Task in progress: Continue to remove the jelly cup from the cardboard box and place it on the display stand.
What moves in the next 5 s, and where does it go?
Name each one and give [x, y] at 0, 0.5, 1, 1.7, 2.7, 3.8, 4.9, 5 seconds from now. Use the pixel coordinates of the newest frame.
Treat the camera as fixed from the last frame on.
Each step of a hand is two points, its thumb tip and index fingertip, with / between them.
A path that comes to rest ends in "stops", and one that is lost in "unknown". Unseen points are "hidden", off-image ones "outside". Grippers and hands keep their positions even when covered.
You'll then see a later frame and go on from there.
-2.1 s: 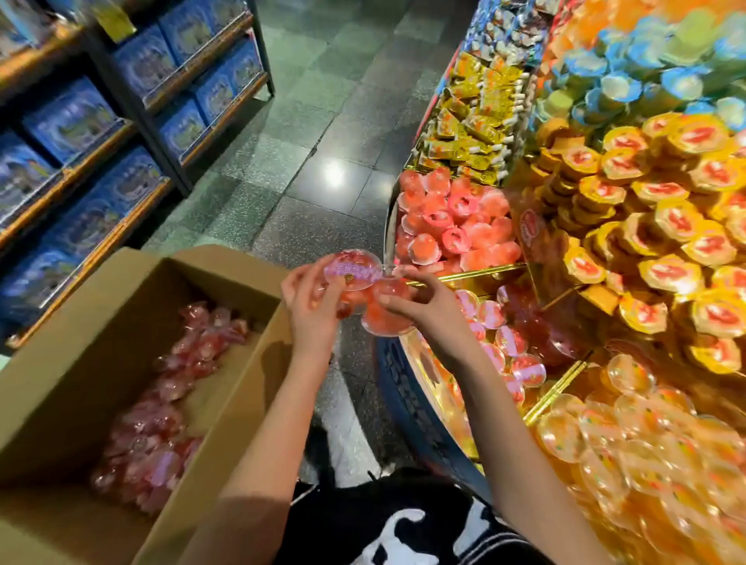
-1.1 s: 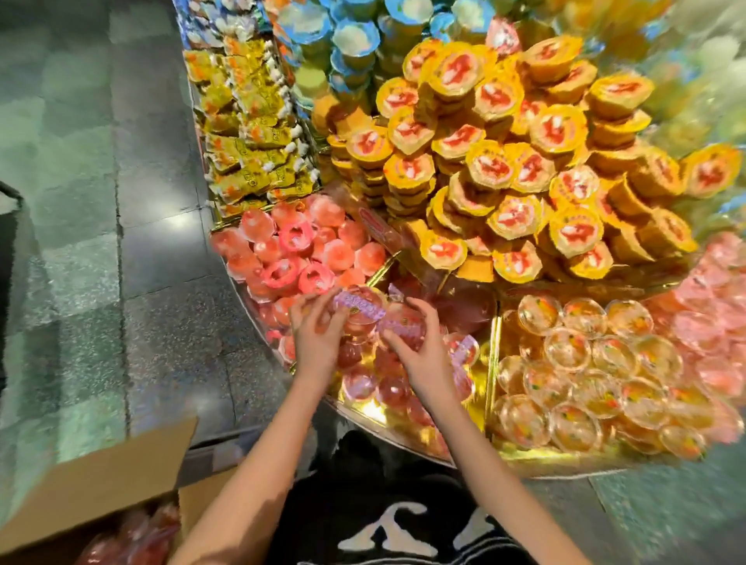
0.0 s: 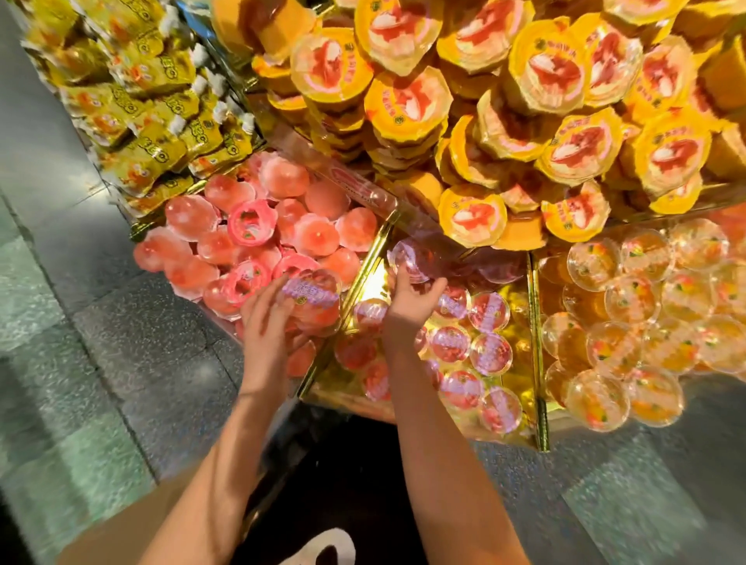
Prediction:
red jelly cup with purple label: [407, 272] [412, 250] stops
red jelly cup with purple label: [325, 286] [314, 285] [322, 289] [415, 338] [478, 301] [493, 304] stops
red jelly cup with purple label: hidden [312, 313] [319, 315] [385, 339] [412, 307] [440, 299] [443, 292] [434, 281]

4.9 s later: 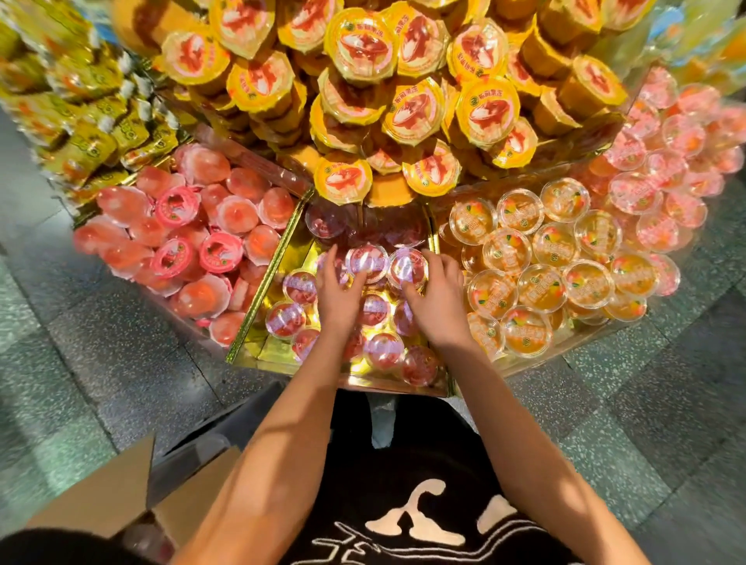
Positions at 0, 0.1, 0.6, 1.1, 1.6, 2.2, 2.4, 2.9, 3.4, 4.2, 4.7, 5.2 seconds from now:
left hand: [364, 269]/[334, 247] [348, 276]/[321, 256] [240, 509]/[196, 507] outside outside outside outside outside outside outside outside outside
right hand: [407, 281]/[424, 249] [395, 287]/[409, 251] [289, 451]/[272, 405] outside outside outside outside outside outside outside outside outside

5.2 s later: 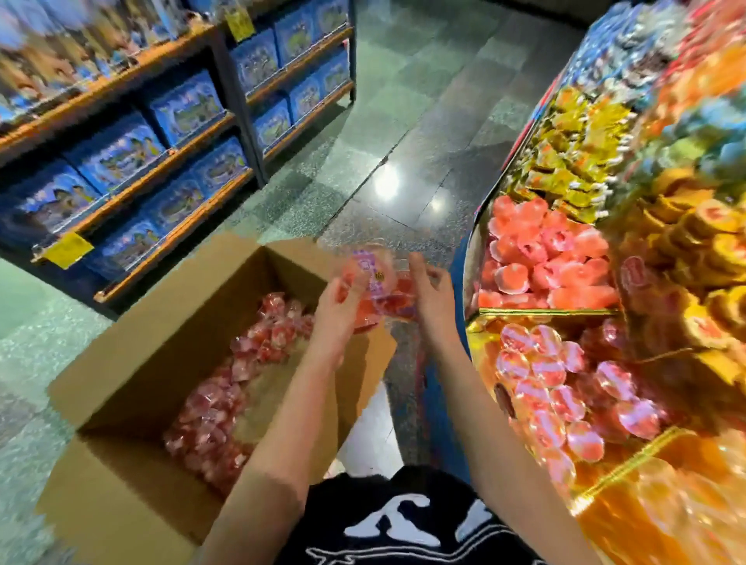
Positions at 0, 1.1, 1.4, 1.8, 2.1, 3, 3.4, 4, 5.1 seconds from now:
red jelly cup with purple label: [400, 301] [615, 348] [601, 342] [597, 344] [597, 343] [601, 348] stops
red jelly cup with purple label: [369, 270] [599, 289] [590, 262] [587, 260] [590, 259] [596, 330] [594, 366] [560, 338] [570, 331]
red jelly cup with purple label: [364, 310] [605, 302] [594, 274] [587, 268] [587, 266] [589, 308] [600, 321] [576, 281] [586, 289]
left hand: [377, 269]/[378, 273] [613, 283]/[602, 274] [600, 256]/[594, 254] [597, 253]/[587, 256] [595, 252]/[589, 253] [607, 323]/[598, 324] [581, 343]/[592, 333] [559, 302]/[563, 286] [574, 314]/[575, 291]
right hand: [415, 250]/[412, 268] [599, 342]/[628, 344] [584, 338]/[612, 338] [585, 339]/[612, 340] [583, 339]/[615, 342] [579, 339]/[621, 325] [573, 363]/[616, 361] [550, 336]/[577, 340] [585, 360]/[618, 358]

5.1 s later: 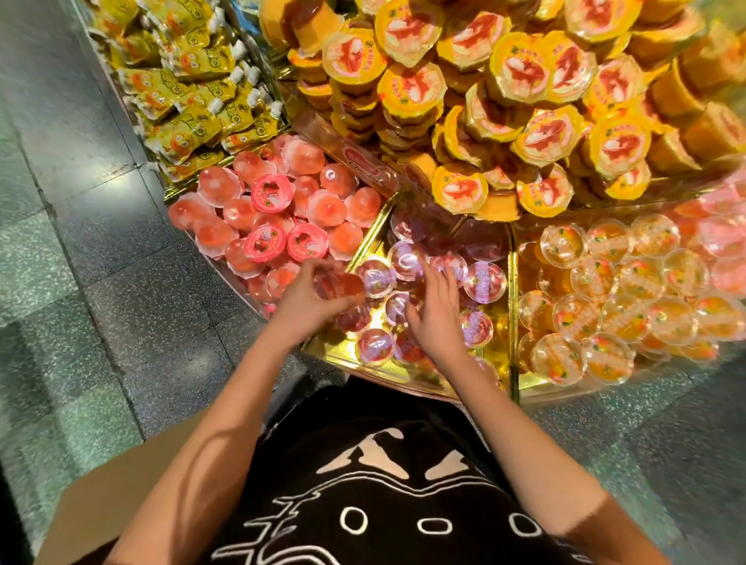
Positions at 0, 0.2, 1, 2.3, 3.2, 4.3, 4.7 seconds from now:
red jelly cup with purple label: [338, 287] [398, 305] [415, 299] stops
red jelly cup with purple label: hidden hidden hidden hidden [178, 564] [205, 521] [185, 552]
left hand: [359, 302]/[336, 265] [406, 325]/[396, 276] [426, 314]/[420, 276] outside/[273, 560] outside outside/[190, 562] outside
right hand: [410, 300]/[427, 265] [443, 326]/[464, 299] [460, 341]/[485, 311] [344, 529]/[329, 483] outside/[186, 547] [183, 537]/[188, 531] outside/[165, 556]

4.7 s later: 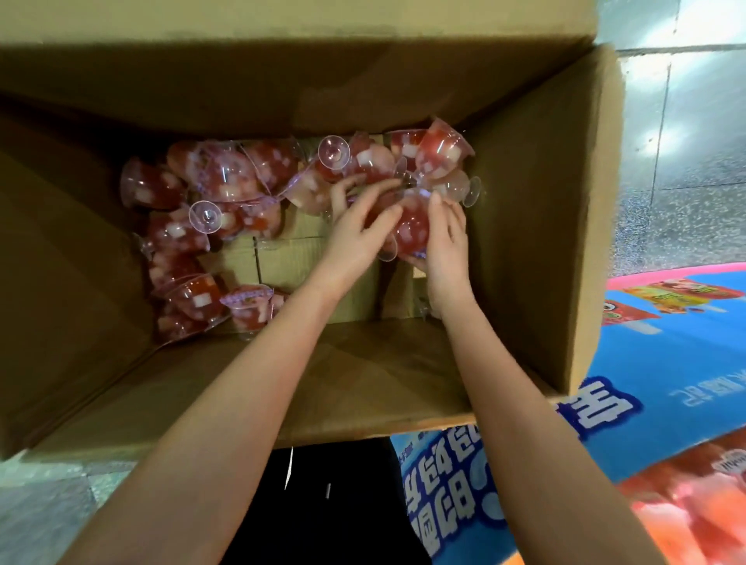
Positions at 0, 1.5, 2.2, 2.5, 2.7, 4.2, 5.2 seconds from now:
red jelly cup with purple label: [425, 233] outside outside outside outside outside outside
red jelly cup with purple label: [406, 226] outside outside outside outside outside outside
red jelly cup with purple label: [371, 210] outside outside outside outside outside outside
left hand: [401, 208]/[401, 190] outside outside outside outside outside outside
right hand: [437, 193]/[428, 191] outside outside outside outside outside outside

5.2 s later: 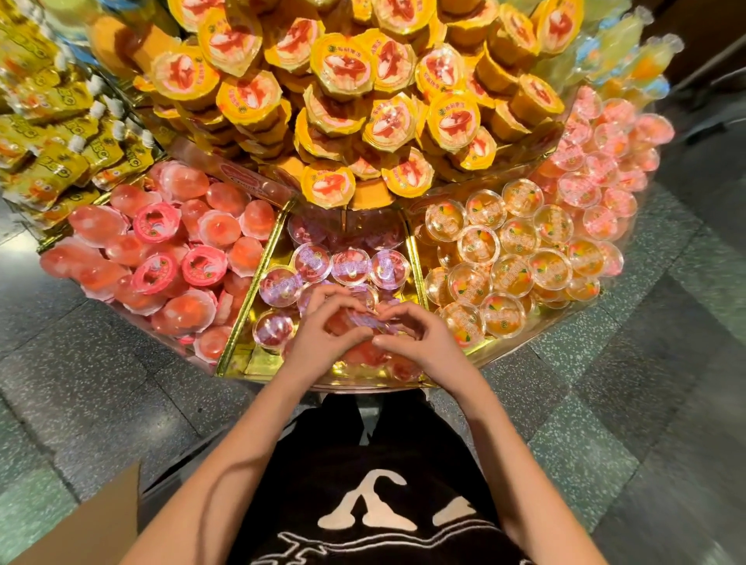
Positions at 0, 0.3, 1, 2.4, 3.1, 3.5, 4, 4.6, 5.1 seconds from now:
red jelly cup with purple label: [368, 325] [375, 335] [394, 314] [399, 305] [400, 307] [402, 312] [402, 312] hidden hidden
red jelly cup with purple label: [339, 320] [344, 327] [296, 331] [265, 321] [264, 321] [268, 325] [268, 325] hidden hidden
left hand: [375, 321]/[369, 305] [347, 303]/[360, 304] [307, 322]/[303, 301] [283, 333]/[250, 303] [287, 332]/[238, 302] [257, 378]/[207, 359] outside outside outside
right hand: [374, 345]/[378, 319] [371, 356]/[380, 325] [378, 324]/[404, 297] [359, 315]/[368, 290] [351, 320]/[363, 296] [337, 347]/[339, 312] [265, 534]/[238, 498] outside outside

